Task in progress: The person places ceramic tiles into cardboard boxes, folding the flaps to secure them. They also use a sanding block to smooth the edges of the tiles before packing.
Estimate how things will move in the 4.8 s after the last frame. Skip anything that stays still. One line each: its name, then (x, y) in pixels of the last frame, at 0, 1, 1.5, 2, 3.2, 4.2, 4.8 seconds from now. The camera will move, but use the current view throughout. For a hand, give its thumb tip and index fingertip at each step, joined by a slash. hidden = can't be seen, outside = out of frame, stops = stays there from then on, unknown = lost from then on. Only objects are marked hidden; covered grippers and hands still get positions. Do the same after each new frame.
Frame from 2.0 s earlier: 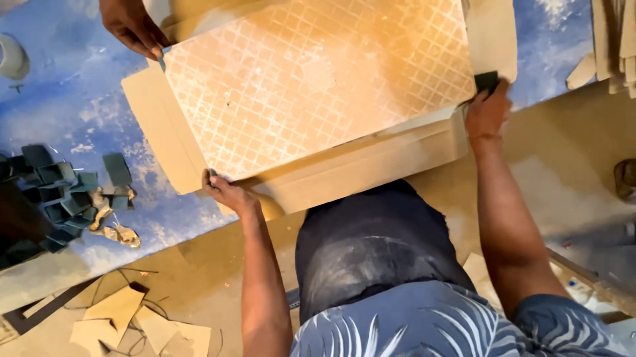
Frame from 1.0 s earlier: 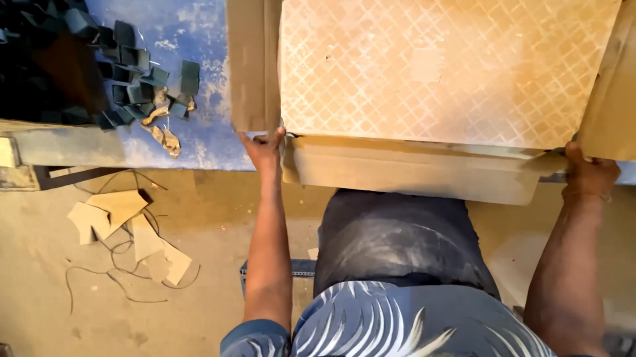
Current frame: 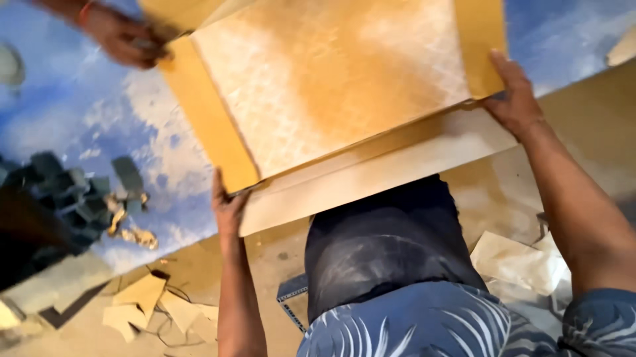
yellow-brown cardboard box blank: (338, 94) (317, 105) (309, 105) outside hidden hidden hidden
yellow-brown cardboard box blank: hidden hidden hidden hidden (354, 81) (334, 73) (334, 73)
dark plastic corner protector: (131, 181) (131, 181) (131, 181) (131, 181) (131, 181) (131, 181) (152, 161)
left hand: (246, 190)/(219, 168) (294, 156)/(266, 186) (288, 151)/(261, 183) (303, 113)/(275, 97) (262, 29)/outside (177, 231)/(176, 219) (137, 203)/(132, 193)
right hand: (472, 97)/(493, 54) outside unknown

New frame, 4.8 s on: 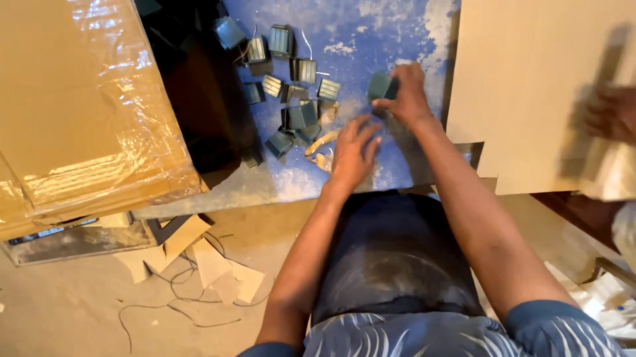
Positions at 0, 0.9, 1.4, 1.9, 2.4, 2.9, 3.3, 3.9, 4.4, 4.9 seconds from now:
yellow-brown cardboard box blank: (556, 89) (556, 89) (556, 89) (556, 89) (556, 89) (556, 89) (556, 89) (556, 89) (556, 89) outside
dark plastic corner protector: (383, 87) (565, 272) outside outside outside outside outside outside outside outside
dark plastic corner protector: hidden (515, 307) outside outside outside outside outside outside outside outside
left hand: (376, 140)/(374, 126) (433, 258)/(443, 248) (503, 181)/(492, 163) (501, 142)/(478, 126) (517, 144)/(495, 127) (505, 137)/(493, 130) (505, 149)/(495, 140) (527, 129)/(515, 123) (510, 130)/(501, 125) (499, 129)/(442, 129)
right hand: (376, 104)/(394, 74) (559, 283)/(527, 249) outside outside outside outside outside outside outside outside

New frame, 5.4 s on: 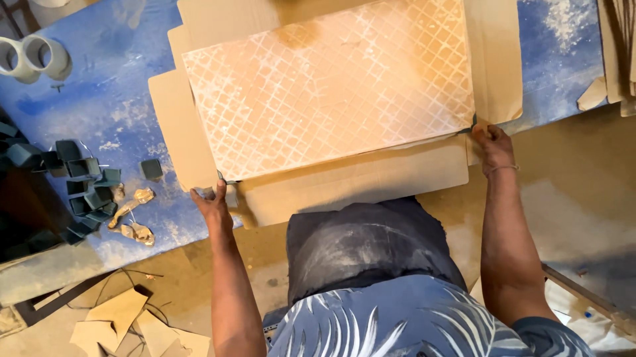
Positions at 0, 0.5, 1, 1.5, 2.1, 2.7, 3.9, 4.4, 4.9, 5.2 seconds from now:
yellow-brown cardboard box blank: (336, 91) (336, 90) (344, 91) (340, 92) (345, 98) (352, 114) (302, 126) (310, 116) (283, 53) hidden
left hand: (223, 182)/(191, 190) (223, 180)/(192, 185) (226, 182)/(194, 189) (226, 179)/(186, 183) (239, 179)/(225, 165) (239, 183)/(218, 160) (260, 172)/(230, 191) (265, 164)/(237, 182) (260, 147)/(227, 138) (331, 221)/(352, 213)
right hand: (475, 128)/(484, 125) (476, 128)/(485, 126) (476, 127)/(483, 127) (471, 133)/(480, 127) (470, 134)/(477, 113) (466, 145)/(482, 109) unknown

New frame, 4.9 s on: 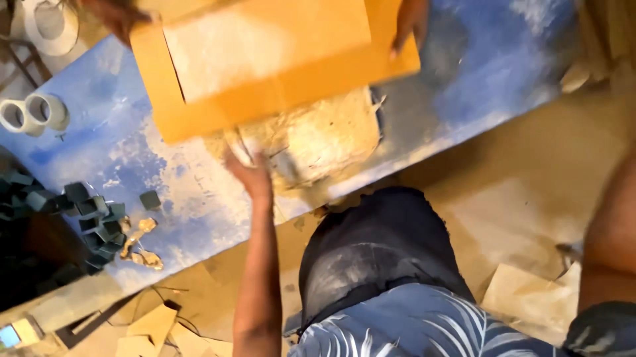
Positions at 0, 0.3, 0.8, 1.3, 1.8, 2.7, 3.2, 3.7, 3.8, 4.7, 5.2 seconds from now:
yellow-brown cardboard box blank: hidden (332, 79) (337, 99) (325, 96) (287, 109) (288, 157) stops
dark plastic corner protector: hidden hidden hidden hidden hidden hidden hidden hidden hidden (180, 246) (302, 256)
dark plastic corner protector: hidden hidden hidden hidden hidden hidden hidden hidden hidden (172, 257) (243, 224)
left hand: (263, 151)/(231, 147) (335, 224)/(354, 214) (305, 183)/(302, 140) (229, 28)/(208, 12) (262, 174)/(264, 156) (206, 280)/(213, 292) (198, 294)/(210, 299) (150, 240)/(155, 230) (123, 219)/(117, 209) (160, 249)/(179, 235) (230, 224)/(242, 222)
right hand: (580, 38)/(576, 12) (359, 175)/(348, 161) (328, 171)/(333, 184) (325, 162)/(333, 191) (245, 155)/(267, 158) (15, 337)/(9, 316) (17, 340)/(15, 320) (57, 293)/(49, 284) (88, 240)/(85, 228) (187, 242)/(184, 239) (311, 257)/(308, 243)

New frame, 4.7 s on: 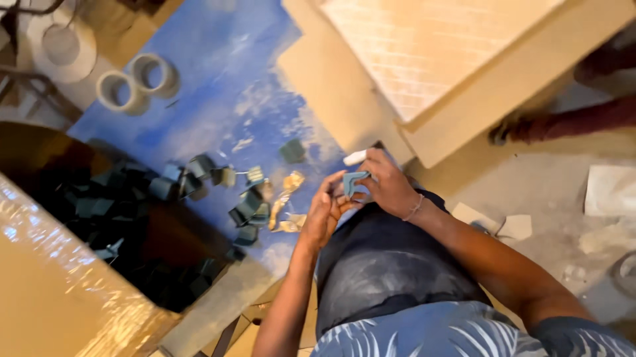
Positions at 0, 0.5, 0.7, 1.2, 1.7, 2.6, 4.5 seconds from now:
dark plastic corner protector: (356, 183) (499, 161) (527, 182) (576, 84) outside outside hidden
dark plastic corner protector: (350, 198) (407, 160) (368, 140) (387, 136) (395, 146) (404, 132) (406, 126)
left hand: (337, 190)/(346, 174) (382, 161)/(392, 159) (356, 144)/(352, 138) (385, 133)/(363, 134) (385, 143)/(374, 142) (380, 136)/(383, 131) (398, 128)/(392, 123)
right hand: (362, 178)/(359, 173) (519, 160)/(511, 144) (543, 171)/(537, 164) (610, 68)/(602, 60) outside outside unknown

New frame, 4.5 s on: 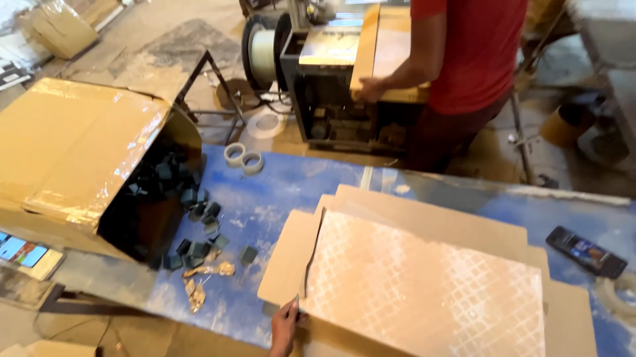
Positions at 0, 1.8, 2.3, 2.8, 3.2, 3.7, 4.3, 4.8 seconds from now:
yellow-brown cardboard box blank: (422, 293) (422, 293) (422, 293) (419, 283) (422, 275) (420, 277) (435, 264) (442, 256)
dark plastic corner protector: (297, 305) (293, 289) (295, 283) (299, 280) (299, 280) hidden hidden hidden
left hand: (296, 304)/(299, 300) (296, 287)/(293, 290) (297, 282)/(295, 287) (298, 283)/(280, 280) (292, 281)/(262, 273) (292, 276)/(268, 265) (299, 273)/(261, 266) (296, 295)/(311, 269)

